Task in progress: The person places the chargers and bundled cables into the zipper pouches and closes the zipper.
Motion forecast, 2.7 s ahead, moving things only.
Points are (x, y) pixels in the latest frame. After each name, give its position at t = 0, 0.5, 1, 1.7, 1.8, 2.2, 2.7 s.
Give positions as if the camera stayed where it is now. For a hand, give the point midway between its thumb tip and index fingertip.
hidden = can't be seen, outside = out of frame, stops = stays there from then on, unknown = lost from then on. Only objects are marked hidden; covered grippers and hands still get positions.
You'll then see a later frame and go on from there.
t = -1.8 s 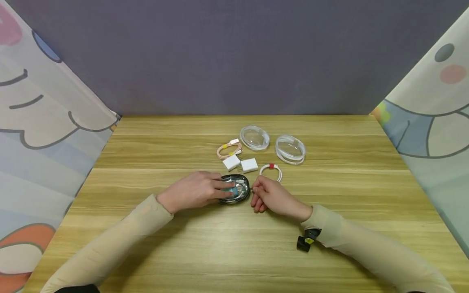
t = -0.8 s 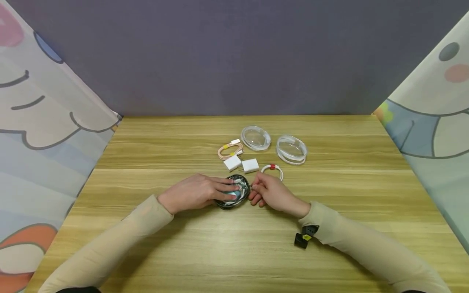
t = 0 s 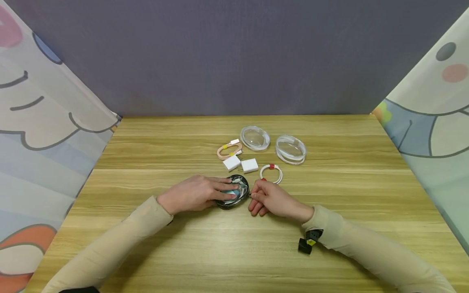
black-rimmed clear zipper pouch: (232, 191) (227, 190) (211, 183) (195, 169) (193, 168) (188, 163) (186, 161)
left hand: (225, 204) (220, 205) (206, 196) (191, 181) (189, 180) (184, 174) (181, 171)
right hand: (252, 200) (252, 197) (256, 190) (266, 173) (267, 171) (269, 158) (262, 145)

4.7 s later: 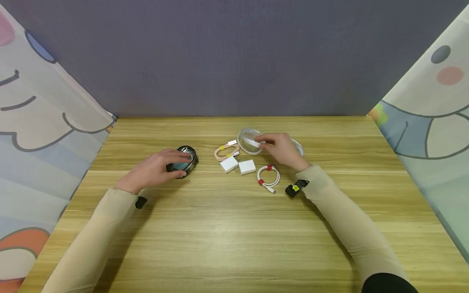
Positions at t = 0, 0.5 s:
left hand: (185, 170) (201, 165)

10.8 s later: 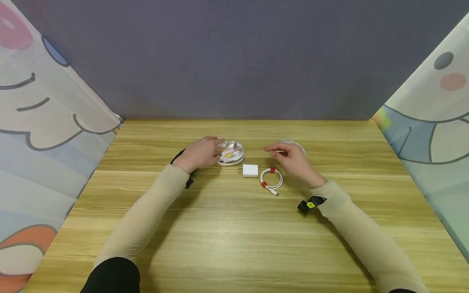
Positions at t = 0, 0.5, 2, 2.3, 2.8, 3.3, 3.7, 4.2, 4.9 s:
white-rimmed clear zipper pouch: (230, 153) (224, 162) (247, 197) (250, 197) stops
white charger: (229, 153) (223, 162) (248, 197) (253, 195) stops
pink coiled cable with yellow ties: (230, 154) (224, 163) (247, 199) (250, 199) stops
left hand: (218, 156) (212, 169) (239, 203) (240, 204) (240, 205) (240, 205) (240, 205) (243, 207) (244, 207)
right hand: (269, 152) (279, 162) (266, 190) (262, 188) (260, 188) (261, 188) (262, 188) (262, 188) (266, 191)

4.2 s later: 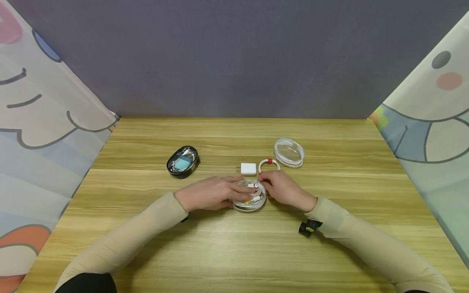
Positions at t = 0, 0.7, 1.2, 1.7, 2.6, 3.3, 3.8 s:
pink coiled cable with yellow ties: (249, 199) (249, 200) (252, 195) (252, 196) (254, 191) stops
left hand: (242, 206) (242, 207) (245, 206) (245, 207) (246, 198) stops
right hand: (260, 187) (264, 191) (262, 186) (268, 192) (269, 184) (271, 188) (274, 195)

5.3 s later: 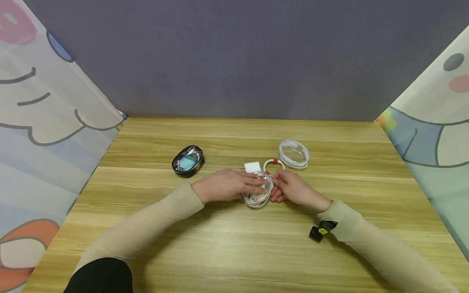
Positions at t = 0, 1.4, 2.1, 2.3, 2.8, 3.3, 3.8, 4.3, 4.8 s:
left hand: (254, 199) (253, 189) (253, 190) (252, 186) (255, 190) (253, 190) (254, 195) stops
right hand: (274, 186) (273, 188) (276, 198) (278, 192) (277, 189) (280, 196) (277, 185) (280, 189) (281, 194)

